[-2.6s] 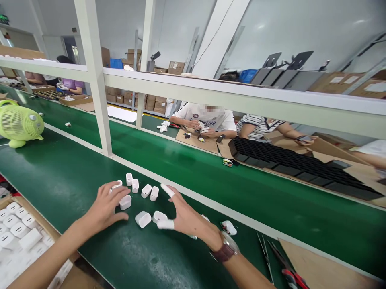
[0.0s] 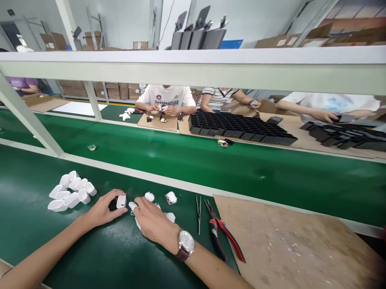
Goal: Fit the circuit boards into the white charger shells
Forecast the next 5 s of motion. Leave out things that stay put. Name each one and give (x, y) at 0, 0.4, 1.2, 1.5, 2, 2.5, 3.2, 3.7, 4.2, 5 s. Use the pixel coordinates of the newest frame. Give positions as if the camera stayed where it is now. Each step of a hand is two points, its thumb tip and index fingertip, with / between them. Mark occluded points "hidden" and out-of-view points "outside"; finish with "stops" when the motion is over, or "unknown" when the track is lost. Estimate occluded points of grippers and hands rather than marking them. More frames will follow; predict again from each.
white charger shell: (121, 201) (116, 204) (120, 212) (120, 212) (120, 212) (118, 219) (117, 224) stops
circuit board with white padding: (133, 211) (127, 219) (132, 218) (132, 218) (131, 219) (128, 218) (123, 224) (121, 223) (121, 221) (123, 225)
circuit board with white padding: (92, 148) (92, 148) (92, 148) (114, 150) (131, 191) stops
left hand: (124, 208)/(125, 197) (119, 210)/(122, 196) (123, 181)/(125, 170) (122, 153)/(123, 151) (131, 183)/(134, 187) (122, 238)/(128, 204) (126, 238)/(130, 213) (127, 236)/(131, 213) (127, 235)/(131, 216) (119, 236)/(131, 202)
right hand: (141, 221)/(135, 216) (130, 213)/(132, 204) (138, 231)/(134, 222) (138, 230)/(136, 224) (137, 225)/(132, 215) (135, 223)/(129, 212) (134, 232)/(123, 221) (132, 232)/(121, 222) (128, 230)/(122, 224) (121, 233)/(119, 224)

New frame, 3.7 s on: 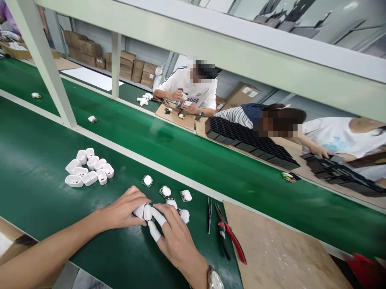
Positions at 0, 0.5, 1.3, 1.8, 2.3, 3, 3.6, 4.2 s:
white charger shell: (140, 212) (142, 211) (145, 213) (146, 212) (162, 217) (189, 153) stops
white charger shell: hidden hidden hidden hidden hidden hidden (105, 178) (129, 202)
circuit board with white padding: (184, 215) (184, 215) (184, 215) (184, 215) (184, 216) (184, 217) (181, 212) (178, 208)
circuit board with white padding: (147, 181) (147, 181) (147, 181) (147, 181) (147, 181) (147, 181) (147, 181) (145, 207)
circuit board with white padding: (92, 119) (92, 119) (92, 119) (92, 119) (92, 119) (138, 136) (155, 182) (164, 189)
left hand: (148, 225)/(153, 203) (149, 223)/(154, 207) (137, 222)/(151, 192) (140, 218)/(151, 192) (147, 215)/(146, 221) (141, 141)/(141, 135) (144, 192)/(153, 182) (128, 203)/(126, 206)
right hand: (157, 223)/(149, 212) (154, 220)/(149, 213) (145, 221)/(142, 212) (149, 218)/(145, 205) (184, 217)/(180, 207) (182, 219)/(187, 205) (160, 207)/(170, 179) (148, 214)/(146, 208)

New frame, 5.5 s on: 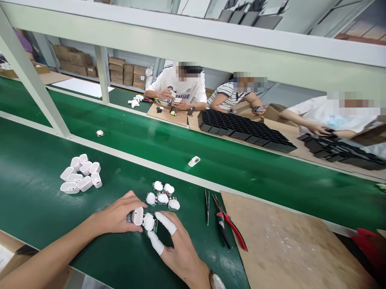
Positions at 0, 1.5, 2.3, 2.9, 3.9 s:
white charger shell: (138, 216) (135, 216) (146, 215) (178, 145) (200, 162)
circuit board with white padding: (149, 222) (140, 217) (141, 214) hidden hidden
circuit board with white padding: (100, 133) (100, 133) (100, 133) hidden (157, 157)
left hand: (142, 230)/(147, 208) (137, 228)/(147, 200) (135, 224)/(140, 224) (156, 149)/(156, 145) (152, 164)/(159, 155)
right hand: (156, 229)/(156, 213) (140, 225)/(136, 218) (166, 214)/(163, 201) (177, 214)/(182, 195) (162, 204)/(156, 192)

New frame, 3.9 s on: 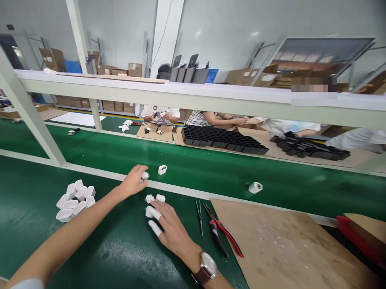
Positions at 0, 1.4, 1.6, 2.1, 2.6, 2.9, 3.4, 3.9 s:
white charger shell: (90, 202) (130, 221) (126, 227) (127, 228) (126, 227) (128, 225) (126, 223) (131, 222)
circuit board with white padding: (150, 212) (147, 231) (145, 226) (142, 236) (139, 234) (138, 233) (137, 236) (139, 230)
circuit board with white padding: (145, 175) (149, 200) stops
left hand: (142, 182)/(148, 173) (134, 236)/(137, 209) (135, 249)/(137, 208) (140, 248)/(141, 227) (142, 248)/(142, 226) (141, 247)/(142, 227) (136, 244)/(141, 227) (137, 239)/(139, 232)
right hand: (154, 220)/(147, 208) (152, 235)/(147, 223) (150, 229)/(146, 217) (148, 242)/(141, 226) (144, 239)/(137, 232) (142, 240)/(137, 230) (141, 244)/(133, 238) (158, 223)/(151, 210)

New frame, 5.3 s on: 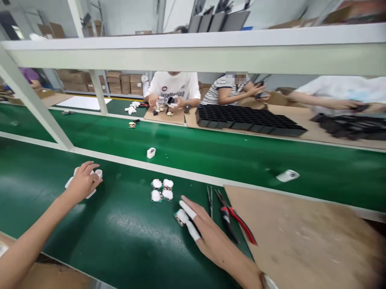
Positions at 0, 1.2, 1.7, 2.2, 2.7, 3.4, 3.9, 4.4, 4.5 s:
white charger shell: (98, 174) (142, 216) (141, 216) (143, 216) (144, 215) (143, 216) (142, 213) stops
circuit board with white padding: (182, 217) (153, 218) (146, 218) (147, 217) (148, 217) (147, 217) stops
left hand: (104, 179)/(99, 182) (152, 234)/(149, 212) (152, 221)/(149, 210) (153, 220)/(150, 211) (155, 221)/(150, 210) (156, 222)/(150, 210) (153, 220)/(151, 212) (150, 222)/(148, 215) (150, 220)/(147, 215)
right hand: (194, 227)/(181, 206) (159, 225)/(155, 212) (157, 227)/(147, 218) (157, 226)/(150, 223) (157, 227)/(150, 216) (155, 225)/(148, 214) (150, 224)/(146, 217) (145, 222)/(141, 214) (143, 221)/(140, 211)

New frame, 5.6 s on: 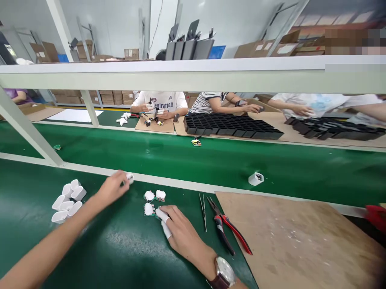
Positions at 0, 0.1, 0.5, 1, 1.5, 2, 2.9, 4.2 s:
white charger shell: (128, 178) (124, 163) (125, 170) stops
white charger shell: (75, 209) (79, 210) (95, 213) (115, 218) (137, 227) (136, 230) (136, 233) (139, 203)
circuit board with white padding: (160, 214) (160, 222) (161, 227) (159, 233) (156, 240) (143, 234) (137, 232) hidden
left hand: (127, 182)/(126, 186) (125, 166)/(123, 168) (98, 179)/(97, 172) (115, 225)/(111, 228) (138, 240)/(142, 214) (136, 238)/(142, 222) (131, 242)/(143, 226) (141, 207)/(138, 212)
right hand: (167, 221)/(157, 216) (162, 226)/(160, 224) (158, 234)/(161, 209) (163, 240)/(157, 229) (162, 242)/(154, 227) (151, 240)/(146, 224) (150, 239)/(140, 234) (170, 208)/(163, 199)

